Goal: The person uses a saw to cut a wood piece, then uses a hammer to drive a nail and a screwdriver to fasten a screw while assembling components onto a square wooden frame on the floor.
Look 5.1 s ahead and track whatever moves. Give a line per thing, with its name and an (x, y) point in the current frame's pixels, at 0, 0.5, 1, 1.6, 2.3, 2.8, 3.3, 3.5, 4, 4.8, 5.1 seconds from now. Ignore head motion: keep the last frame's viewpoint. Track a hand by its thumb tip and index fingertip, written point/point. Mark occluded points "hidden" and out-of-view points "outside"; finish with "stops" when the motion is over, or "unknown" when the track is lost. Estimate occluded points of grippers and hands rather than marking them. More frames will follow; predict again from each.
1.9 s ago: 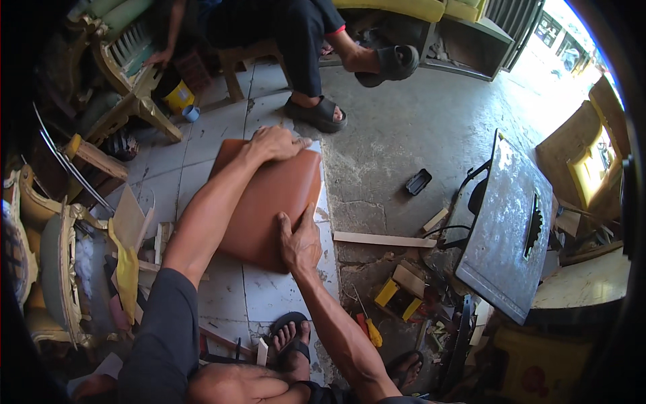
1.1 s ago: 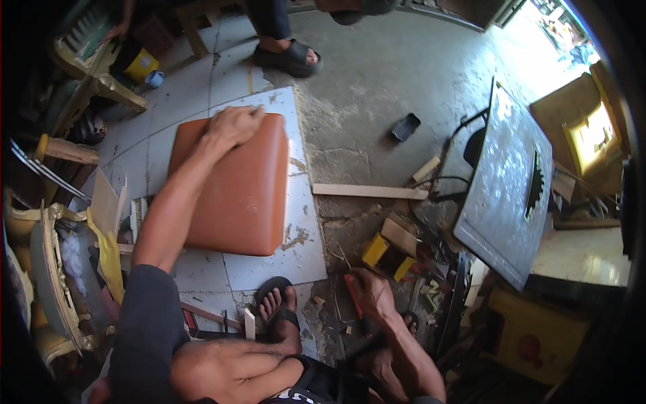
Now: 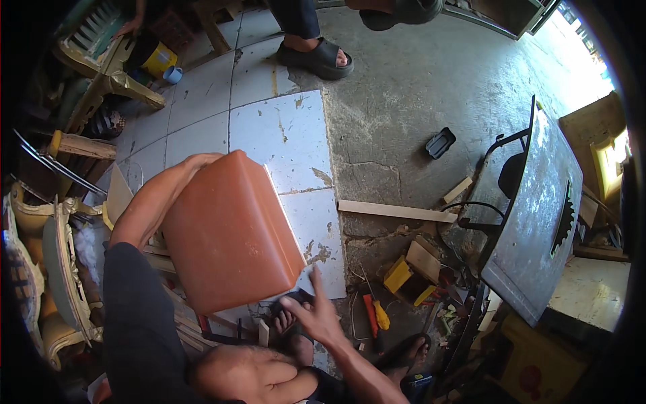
orange upholstered wooden box: (232, 232) (225, 269) (214, 252) (242, 284) (235, 325) (233, 335) (235, 335) (233, 335) stops
small steel knife: hidden hidden hidden hidden hidden (374, 236) (297, 264) (303, 258) (296, 249) (290, 282) (294, 296)
yellow cardboard box of nails: (413, 277) (413, 277) (413, 277) (413, 277) (413, 277) (350, 260) (358, 239) stops
yellow-handled screwdriver: (378, 309) (378, 309) (378, 309) (378, 309) (378, 309) (398, 312) (386, 302) stops
left hand: (242, 160)/(239, 182) (227, 184)/(228, 192) (198, 193)/(196, 191) (212, 243)/(208, 245) (242, 297)/(229, 289) (253, 314)/(237, 303) (261, 320)/(242, 310) (266, 328)/(246, 317) (274, 336)/(252, 321) (270, 334)/(247, 319) (269, 335)/(247, 321)
right hand: (285, 303)/(316, 270) (269, 325)/(299, 287) (290, 282)/(299, 247) (303, 293)/(307, 261) (453, 265)/(460, 254) (379, 253)/(378, 246) (305, 275)/(303, 257) (305, 269)/(307, 259) (295, 256)/(298, 244) (298, 296)/(297, 278) (302, 314)/(301, 294)

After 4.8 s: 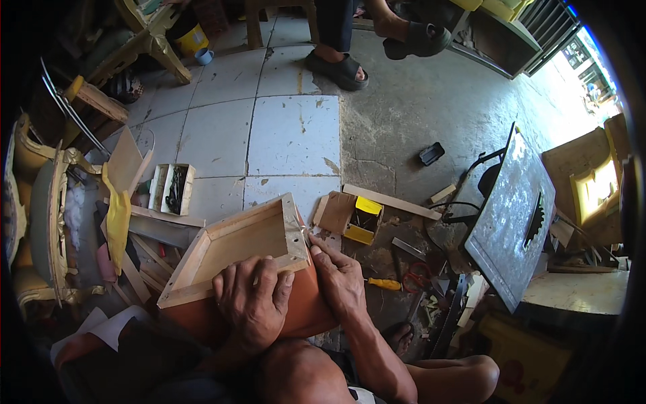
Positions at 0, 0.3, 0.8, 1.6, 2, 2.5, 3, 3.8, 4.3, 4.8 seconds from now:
small steel knife: (307, 238) (310, 249) (310, 257) (306, 258) (306, 262) (305, 267) (330, 231) (298, 246) (298, 254) (302, 245)
left hand: (292, 275)/(272, 259) (291, 275)/(271, 260) (286, 272)/(269, 259) (279, 270)/(268, 259) (277, 267)/(266, 256) (274, 259)/(265, 255) (269, 242)/(263, 234) (296, 245)/(256, 240) (308, 254)/(256, 243) (305, 252)/(257, 242)
right hand: (314, 250)/(311, 239) (318, 264)/(315, 250) (319, 267)/(316, 255) (314, 261)/(308, 247) (313, 261)/(308, 253) (319, 260)/(312, 251) (334, 262)/(336, 244) (309, 290)/(312, 253) (304, 296)/(309, 255) (308, 286)/(314, 244)

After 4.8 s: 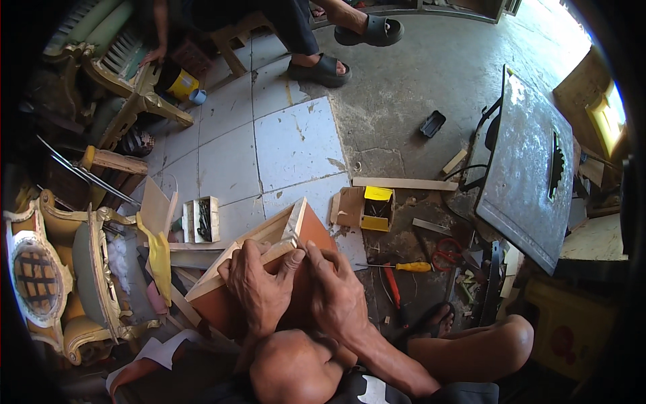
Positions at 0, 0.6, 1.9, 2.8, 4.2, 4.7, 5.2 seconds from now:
orange upholstered wooden box: (264, 269) (267, 267) (274, 282) (260, 239) (269, 233) stops
small steel knife: (302, 246) (301, 259) (363, 257) (336, 219) (312, 243) stops
left hand: (304, 252)/(264, 252) (302, 253)/(263, 254) (292, 285)/(273, 250) (316, 280)/(310, 265) (317, 275)/(304, 246) (314, 276)/(303, 255) (314, 275)/(302, 257)
right hand: (317, 283)/(311, 244) (319, 299)/(311, 258) (351, 256)/(352, 265) (338, 223)/(332, 231) (321, 248)/(316, 240) stops

